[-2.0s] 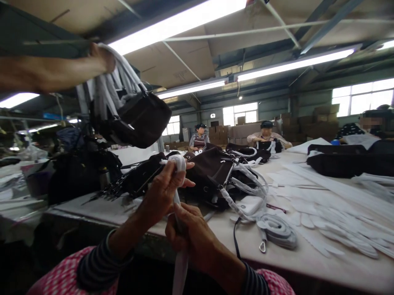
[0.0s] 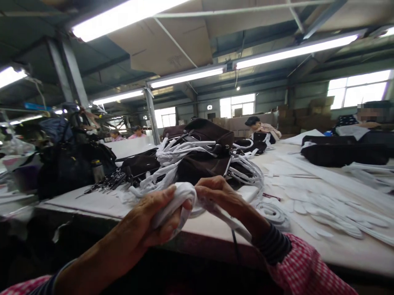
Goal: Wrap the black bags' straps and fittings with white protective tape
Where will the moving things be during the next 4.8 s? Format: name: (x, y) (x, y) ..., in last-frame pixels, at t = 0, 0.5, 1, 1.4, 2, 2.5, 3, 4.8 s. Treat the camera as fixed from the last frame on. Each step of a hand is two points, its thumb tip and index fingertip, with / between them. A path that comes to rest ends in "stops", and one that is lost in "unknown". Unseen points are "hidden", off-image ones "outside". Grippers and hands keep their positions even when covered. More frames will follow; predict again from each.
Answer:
white-wrapped bag strap: (179, 203) (190, 173) (215, 189) (223, 209) (232, 218) (224, 216) (224, 215) hidden
left hand: (177, 186)/(187, 205) (182, 162)/(198, 157) (224, 203)/(220, 202) (234, 237)/(229, 224) (219, 219)/(230, 229) (212, 221)/(224, 225) (223, 228)/(222, 228) unknown
right hand: (196, 187)/(197, 197) (207, 199)/(202, 203) (225, 213)/(220, 224) (249, 236)/(243, 221) (240, 228)/(229, 209) (234, 228)/(225, 219) (235, 225)/(225, 209) unknown

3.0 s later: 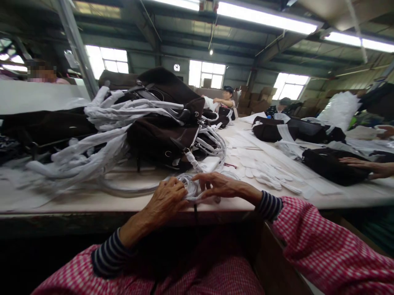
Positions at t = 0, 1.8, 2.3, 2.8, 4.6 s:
white-wrapped bag strap: (188, 188) hidden (185, 182) (185, 185) (183, 180)
black bag with white-wrapped handles: (169, 92) hidden (197, 106) (192, 114) (193, 109)

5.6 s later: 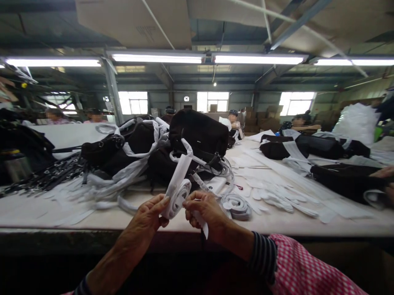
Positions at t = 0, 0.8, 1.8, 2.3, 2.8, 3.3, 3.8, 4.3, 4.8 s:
white-wrapped bag strap: (177, 197) (188, 207) (187, 212) (185, 212) (185, 212) (184, 212) (185, 212) (186, 213) (189, 209)
short white tie strip: (201, 224) (194, 241) (190, 209) (186, 207) (185, 205) (186, 202) (186, 203) (186, 204) (189, 205)
left hand: (171, 197)/(174, 203) (192, 217)/(190, 217) (188, 208)/(189, 202) (185, 198)/(184, 204) (186, 199)/(183, 204) (188, 198)/(186, 203) (189, 202)/(187, 206) (189, 200)/(187, 205) (190, 194)/(189, 201)
right hand: (183, 204)/(188, 205) (209, 254)/(187, 237) (190, 209)/(194, 210) (188, 209)/(190, 216) (184, 207)/(190, 212) (184, 205)/(190, 214) (186, 204)/(190, 209) (187, 207)/(189, 209) (187, 215)/(193, 220)

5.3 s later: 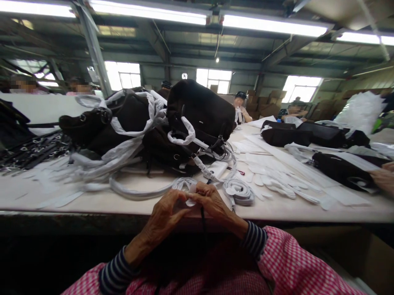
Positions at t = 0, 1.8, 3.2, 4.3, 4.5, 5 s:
white-wrapped bag strap: (185, 190) (182, 196) (188, 202) (184, 199) (185, 203) (187, 195)
long white protective strip: hidden hidden hidden hidden (184, 174) (214, 176)
left hand: (187, 206)/(186, 201) (125, 249)/(125, 258) (180, 219)/(188, 201) unknown
right hand: (188, 195)/(197, 201) (198, 198)/(192, 196) (191, 200)/(195, 204) (189, 192)/(186, 184) (177, 192)/(173, 176) (203, 169)/(204, 173)

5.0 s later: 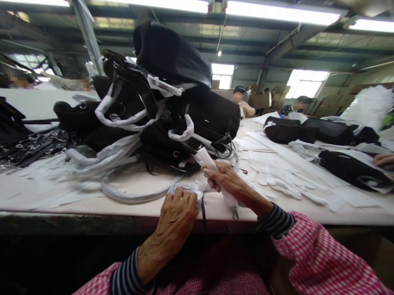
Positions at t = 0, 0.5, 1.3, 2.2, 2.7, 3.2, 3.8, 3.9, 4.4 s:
white-wrapped bag strap: (187, 195) (186, 187) (196, 196) stops
long white protective strip: (215, 175) (210, 173) (203, 179) (190, 183) (190, 181) (196, 172) (195, 182) stops
left hand: (193, 207)/(194, 205) (166, 190)/(185, 192) unknown
right hand: (203, 168)/(205, 172) (205, 181)/(206, 183) (202, 189)/(205, 195) (198, 193)/(198, 192) (199, 193)/(199, 193) (196, 179)/(196, 186) (204, 192)/(206, 192) stops

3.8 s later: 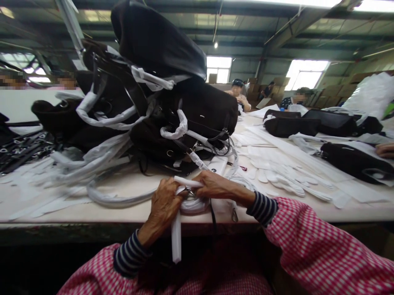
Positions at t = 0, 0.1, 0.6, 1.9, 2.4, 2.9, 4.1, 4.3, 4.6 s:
long white protective strip: (190, 183) (191, 181) (190, 183) (187, 186) (189, 183) (191, 179) (218, 191) stops
left hand: (185, 190)/(187, 187) (184, 190)/(187, 187) (183, 190)/(186, 187) (184, 192)/(184, 191) (183, 196)/(187, 190) (187, 195)/(188, 193) (191, 197)/(196, 193) stops

